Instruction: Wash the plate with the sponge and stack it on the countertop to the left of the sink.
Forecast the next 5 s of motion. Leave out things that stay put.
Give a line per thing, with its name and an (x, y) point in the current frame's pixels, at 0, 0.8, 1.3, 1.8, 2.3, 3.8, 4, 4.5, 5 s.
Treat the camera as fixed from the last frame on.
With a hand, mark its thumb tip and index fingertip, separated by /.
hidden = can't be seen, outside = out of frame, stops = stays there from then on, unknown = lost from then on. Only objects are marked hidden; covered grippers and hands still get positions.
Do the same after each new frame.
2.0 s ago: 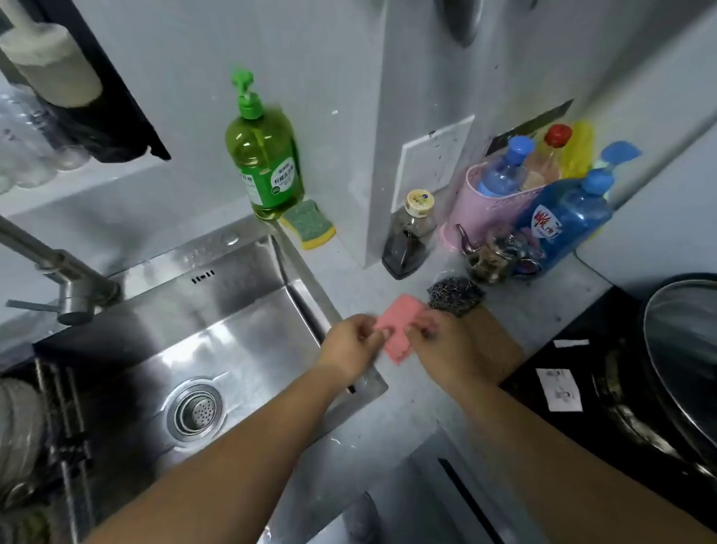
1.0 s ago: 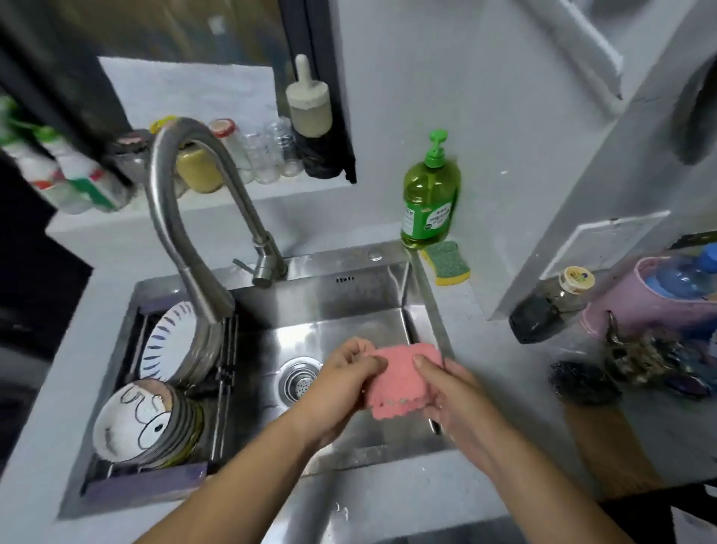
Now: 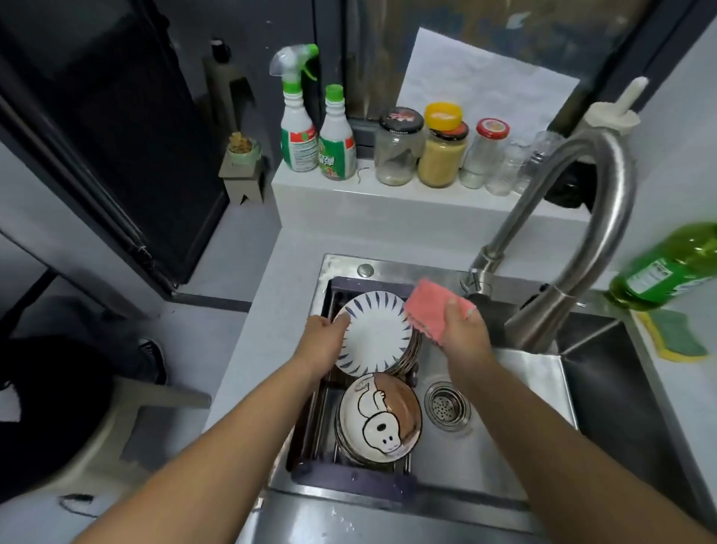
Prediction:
pink sponge cloth: (432, 308) (398, 300) (399, 292) (423, 299) (488, 384) (652, 420) (655, 493) outside (699, 521)
white plate with blue rim pattern: (372, 333) (369, 327) (369, 317) (376, 314) (426, 384) (695, 493) (679, 463) outside (702, 487)
left hand: (348, 310)/(339, 326) (354, 309)/(357, 339) (349, 303)/(344, 323) (337, 298)/(349, 300) (365, 343)/(389, 345) (576, 414)/(597, 417) (562, 397)/(576, 401) (605, 400)/(626, 416) (594, 407)/(603, 403)
right hand: (451, 295)/(442, 298) (408, 286)/(399, 293) (413, 277)/(404, 280) (447, 292)/(434, 291) (512, 374)/(496, 374) (656, 476)/(613, 390) outside/(606, 447) outside/(680, 379) outside/(601, 410)

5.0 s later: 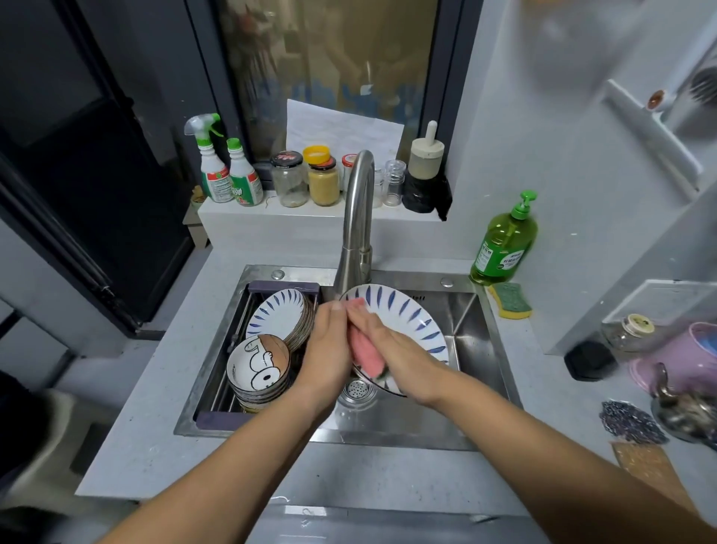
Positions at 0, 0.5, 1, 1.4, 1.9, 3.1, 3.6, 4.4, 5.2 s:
pink sponge cloth: (365, 342) (405, 323) (386, 358) (415, 328) (450, 288) (443, 273) (455, 291) (430, 268) (455, 274)
white plate with blue rim pattern: (393, 338) (381, 332) (385, 329) (390, 348) (408, 348) (397, 311) (407, 304) (412, 309) (402, 281)
left hand: (335, 300)/(354, 305) (323, 296)/(342, 305) (333, 310)/(357, 307) (362, 316)/(380, 331) (399, 347)/(382, 328) (377, 307)/(376, 300) (393, 304)/(390, 297) (386, 288)/(392, 280) (379, 272)/(388, 271)
right hand: (356, 314)/(344, 304) (416, 325)/(387, 311) (366, 381)/(353, 341) (404, 347)/(389, 322) (438, 296)/(435, 280) (449, 290)/(441, 256) (445, 299)/(441, 286) (426, 279)/(420, 243) (444, 267)/(467, 250)

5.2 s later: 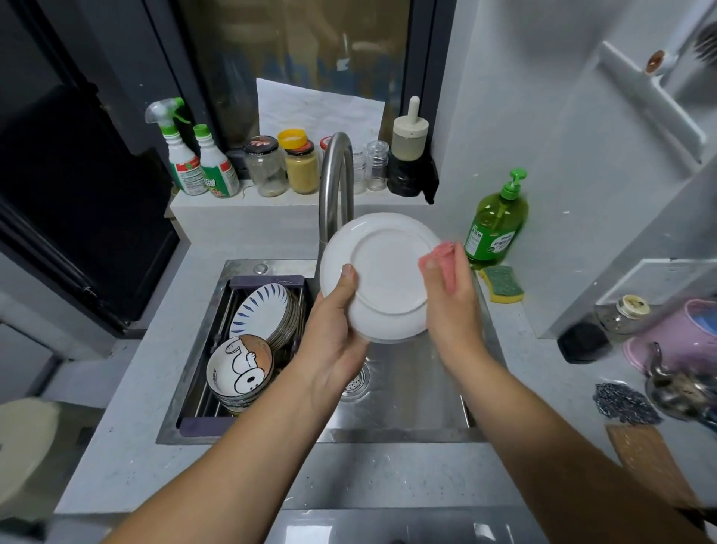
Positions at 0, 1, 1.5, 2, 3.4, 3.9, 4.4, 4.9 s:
pink sponge cloth: (440, 265) (440, 263) (445, 293) (447, 273) (230, 245) (236, 243) (238, 244) (258, 245)
white plate with blue rim pattern: (383, 276) (394, 317) (379, 302) (384, 304) (210, 270) (222, 273) (226, 268) (214, 263)
left hand: (356, 268)/(369, 265) (369, 275)/(363, 275) (344, 286)/(338, 288) (366, 312)/(343, 295) (144, 248)/(157, 250) (178, 238)/(190, 250) (194, 244)/(191, 252) (185, 246)/(167, 253)
right hand: (428, 259)/(453, 238) (417, 251)/(409, 257) (441, 257)/(430, 260) (436, 270)/(436, 261) (227, 238)/(216, 243) (234, 238)/(237, 253) (236, 240)/(234, 248) (254, 242)/(256, 246)

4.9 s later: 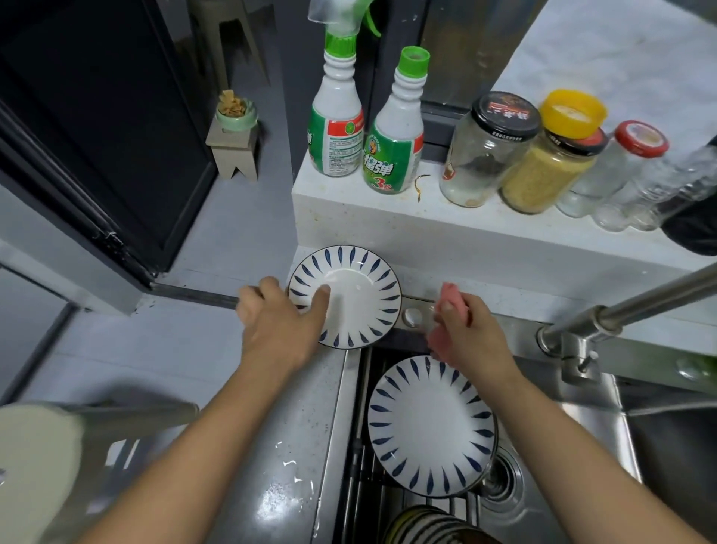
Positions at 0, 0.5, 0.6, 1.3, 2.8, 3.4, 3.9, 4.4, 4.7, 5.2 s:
pink sponge cloth: (450, 305) (487, 378) (484, 384) (474, 392) (527, 415) outside outside outside outside outside
white plate with blue rim pattern: (431, 425) (432, 425) (430, 425) (432, 427) (459, 426) outside outside outside outside outside
left hand: (326, 284)/(281, 279) (415, 407)/(396, 419) (414, 409)/(399, 417) (407, 405)/(413, 414) (402, 404)/(418, 410) (449, 527)/(476, 524) outside outside outside outside
right hand: (446, 299)/(443, 302) (477, 371)/(476, 389) (474, 378)/(476, 394) (467, 385)/(460, 395) (533, 385)/(514, 390) outside outside outside outside unknown

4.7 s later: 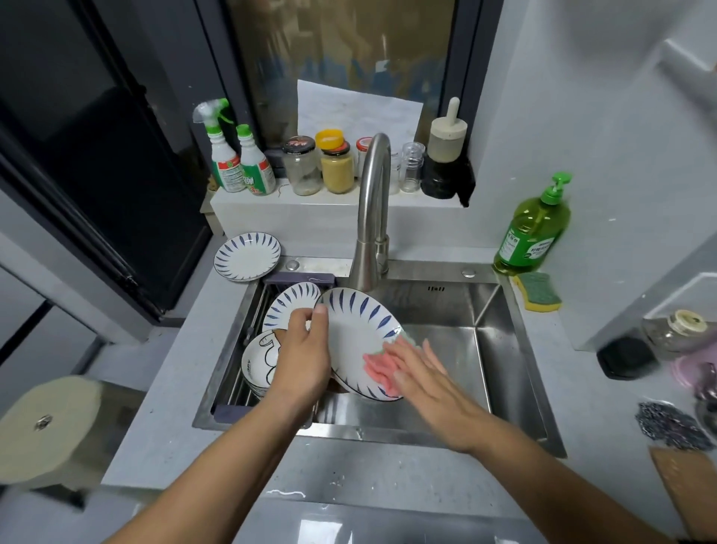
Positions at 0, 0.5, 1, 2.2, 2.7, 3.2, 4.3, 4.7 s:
pink sponge cloth: (385, 369) (341, 348) (327, 361) (381, 279) (416, 237) (420, 269) (478, 270) (454, 251)
white plate with blue rim pattern: (361, 343) (367, 338) (343, 330) (362, 311) (385, 266) (380, 244) (410, 267) (403, 307)
left hand: (317, 298)/(329, 314) (307, 312)/(331, 325) (275, 312)/(304, 312) (310, 275)/(331, 295) (354, 229)/(370, 210) (323, 218)/(343, 203) (382, 315)/(366, 304) (384, 302)/(384, 296)
right hand: (393, 367)/(375, 351) (337, 377)/(321, 339) (344, 373)/(322, 376) (376, 316)/(371, 267) (416, 231)/(432, 212) (414, 257)/(408, 253) (443, 266)/(446, 281) (459, 234)/(432, 237)

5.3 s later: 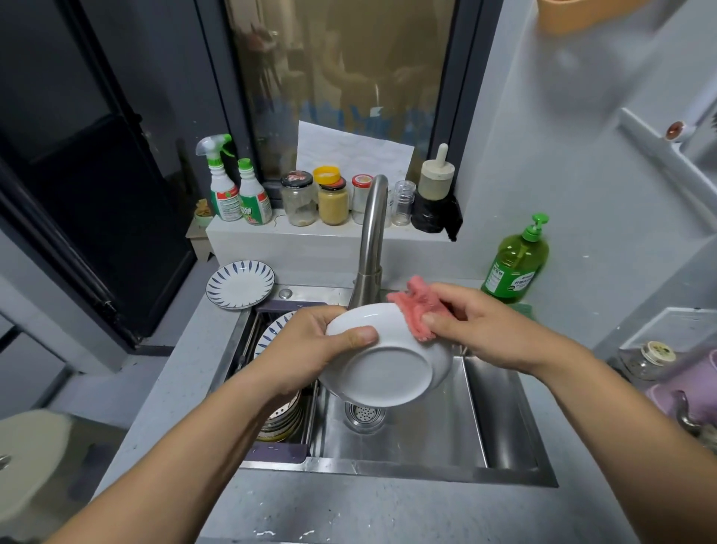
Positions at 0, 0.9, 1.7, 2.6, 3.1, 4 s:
pink sponge cloth: (417, 306) (411, 312) (462, 303) (441, 294) (462, 296) (306, 310)
white plate with blue rim pattern: (384, 354) (375, 347) (412, 341) (380, 286) (405, 310) (251, 282)
left hand: (377, 332)/(372, 333) (364, 322)/(362, 327) (375, 348)/(371, 336) (368, 295)/(363, 284) (382, 303)/(366, 276) (225, 303)/(223, 286)
right hand: (419, 319)/(401, 300) (423, 320)/(395, 277) (456, 312)/(445, 293) (426, 294)/(427, 280) (455, 306)/(442, 281) (301, 293)/(288, 292)

